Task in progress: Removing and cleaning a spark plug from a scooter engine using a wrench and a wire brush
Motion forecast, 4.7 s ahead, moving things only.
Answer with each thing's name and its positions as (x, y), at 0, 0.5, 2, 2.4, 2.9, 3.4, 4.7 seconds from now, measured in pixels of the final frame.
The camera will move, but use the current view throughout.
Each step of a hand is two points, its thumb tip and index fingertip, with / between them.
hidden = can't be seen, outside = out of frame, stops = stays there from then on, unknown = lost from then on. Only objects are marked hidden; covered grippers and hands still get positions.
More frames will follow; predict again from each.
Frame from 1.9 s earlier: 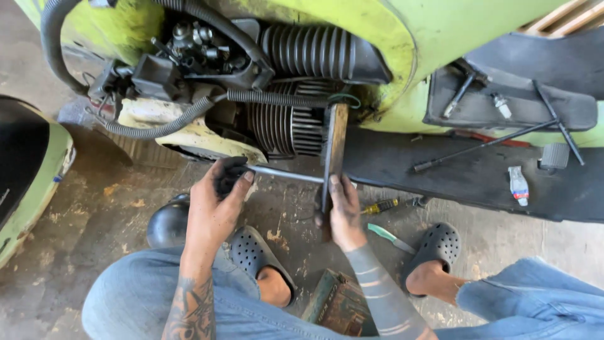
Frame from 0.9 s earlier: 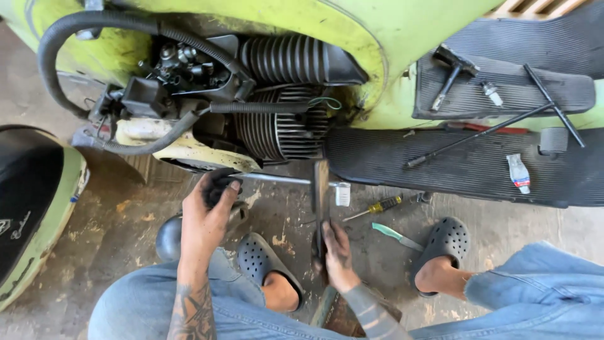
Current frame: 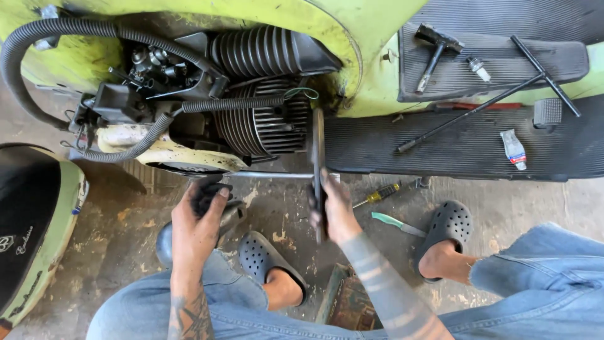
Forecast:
wooden-handled wire brush: (318, 173) (319, 168) (281, 195) (273, 169) (241, 188) (239, 213) (295, 226)
left hand: (225, 190)/(223, 181) (224, 194)/(220, 182) (190, 205)/(187, 191) (178, 215)/(177, 199) (175, 221)/(171, 204) (191, 216)/(179, 198) (201, 202)/(190, 186)
right hand: (325, 169)/(317, 187) (327, 164)/(318, 179) (300, 211)/(300, 201) (297, 189)/(308, 177) (274, 205)/(283, 200) (273, 223)/(274, 212) (307, 232)/(306, 225)

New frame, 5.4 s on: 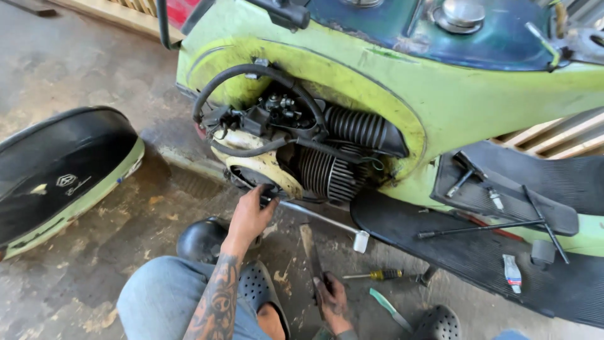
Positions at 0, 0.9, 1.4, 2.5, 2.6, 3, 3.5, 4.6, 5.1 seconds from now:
wooden-handled wire brush: (313, 264) (330, 284) (334, 284) stops
spark plug with white insulator: (495, 198) (495, 198) (495, 198) hidden hidden hidden (485, 198) (433, 234) (408, 209)
left hand: (276, 202)/(266, 188) (294, 215)/(290, 200) (298, 215)/(293, 203) (333, 222)/(329, 203) (341, 221)/(337, 201) (384, 220)/(377, 200) (393, 226)/(387, 205) (446, 247)/(447, 227) (410, 222)/(404, 206)
right hand: (319, 283)/(324, 275) (340, 304)/(338, 288) (363, 301)/(360, 293) (498, 202)/(503, 194) (492, 204)/(500, 191) (489, 204)/(493, 194) (488, 206)/(491, 200) (436, 238)/(422, 234) (516, 227)/(523, 225)

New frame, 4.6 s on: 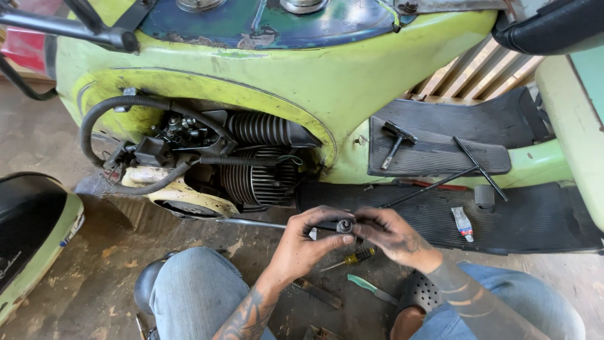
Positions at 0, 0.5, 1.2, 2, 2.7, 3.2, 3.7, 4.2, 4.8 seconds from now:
spark plug with white insulator: (343, 227) (323, 201) (315, 213) (322, 236) (326, 234) (331, 228) (326, 229) (251, 218) (179, 241)
left hand: (351, 240)/(350, 218) (323, 220)/(319, 203) (321, 241)/(334, 235) (339, 269)/(340, 253) (338, 260)/(342, 243) (335, 254)/(341, 250) (332, 253)/(340, 247) (259, 235)/(264, 220) (170, 246)/(179, 231)
right hand: (358, 226)/(346, 224) (448, 189)/(455, 184) (363, 220)/(359, 206) (355, 248)/(353, 235) (362, 231)/(351, 232) (354, 245)/(354, 234) (348, 235)/(346, 228) (353, 277)/(353, 273) (386, 287)/(381, 281)

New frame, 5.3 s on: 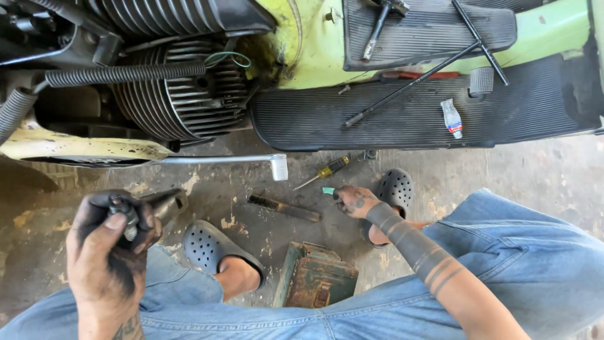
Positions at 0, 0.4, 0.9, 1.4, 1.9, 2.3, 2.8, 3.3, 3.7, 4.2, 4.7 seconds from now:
wooden-handled wire brush: (284, 208) (284, 208) (270, 214) (305, 232) (401, 244) (388, 167) (423, 208) (454, 132) (419, 209) (475, 145) (447, 161)
spark plug with white insulator: (125, 216) (142, 209) (126, 221) (167, 209) (281, 205) (296, 198) (299, 199) (317, 187) (322, 188) (329, 190) (311, 187)
left hand: (119, 222)/(123, 205) (142, 221)/(145, 202) (129, 233)/(134, 213) (169, 223)/(187, 201) (289, 189)/(290, 181) (294, 184)/(301, 175) (296, 181)/(309, 175) (320, 207)/(310, 189) (312, 209)/(305, 197) (321, 213)/(317, 202) (318, 205)/(305, 183)
right hand: (343, 204)/(340, 199) (348, 197)/(348, 191) (281, 222)/(281, 205) (340, 230)/(327, 199) (366, 184)/(372, 140) (364, 167)/(358, 123) (377, 175)/(370, 130) (379, 157)/(380, 111) (375, 181)/(364, 138) (381, 163)/(383, 121) (368, 165)/(379, 124)

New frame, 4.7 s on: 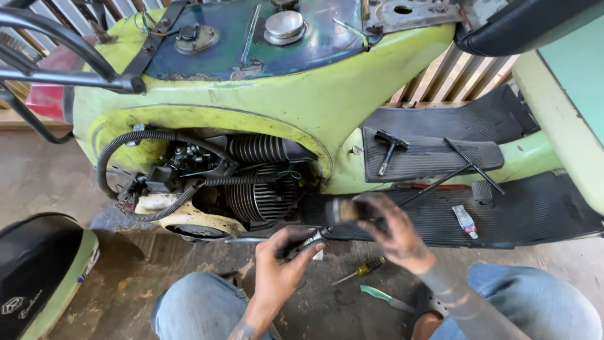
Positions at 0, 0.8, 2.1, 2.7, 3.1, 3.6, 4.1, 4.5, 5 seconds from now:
wooden-handled wire brush: (355, 210) (341, 234) (359, 213) (366, 203) (368, 201) (364, 211) (344, 238) (355, 220) (362, 224)
spark plug with white insulator: (317, 236) hidden (324, 241) (331, 236) (331, 241) (332, 245) (322, 253) (328, 249) (321, 243)
left hand: (321, 248)/(314, 233) (313, 240)/(314, 238) (327, 254)/(325, 237) (327, 238)/(327, 238) (324, 234)/(328, 239) (324, 234)/(332, 240) (319, 235)/(328, 246) (325, 241)/(337, 238) (329, 249)/(329, 244)
right hand: (357, 227)/(358, 200) (354, 233)/(349, 209) (359, 230)/(364, 205) (367, 217)/(372, 194) (371, 217)/(375, 194) (364, 225)/(367, 202) (357, 234)/(359, 212) (360, 231)/(360, 210) (363, 238)/(360, 210)

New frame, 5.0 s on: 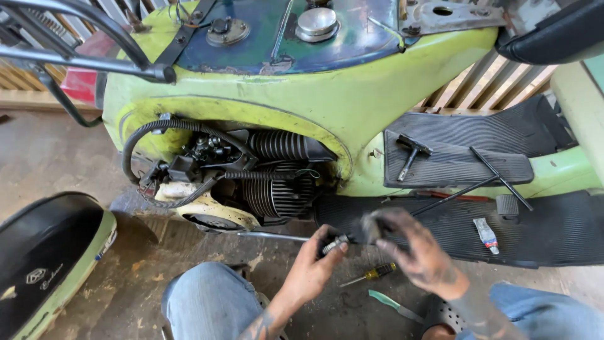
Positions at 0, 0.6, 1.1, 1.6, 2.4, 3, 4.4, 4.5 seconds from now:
wooden-handled wire brush: (379, 228) (382, 227) (389, 211) (367, 231) (368, 239) (370, 244) (455, 233) (458, 220)
spark plug with white insulator: (336, 244) (338, 243) (341, 245) (338, 244) (335, 242) (338, 244) (311, 223) (310, 220)
left hand: (344, 250)/(344, 246) (344, 253)/(344, 243) (345, 250)/(349, 243) (338, 241)/(343, 251) (341, 253)/(339, 235) (337, 243)/(345, 244) (314, 232)/(313, 221) (314, 231)/(311, 221)
right hand: (379, 242)/(378, 214) (380, 238)/(380, 214) (389, 228)/(391, 207) (373, 241)/(373, 215) (376, 241)/(378, 214) (378, 243)/(381, 216) (457, 238)/(441, 220) (456, 229)/(445, 211)

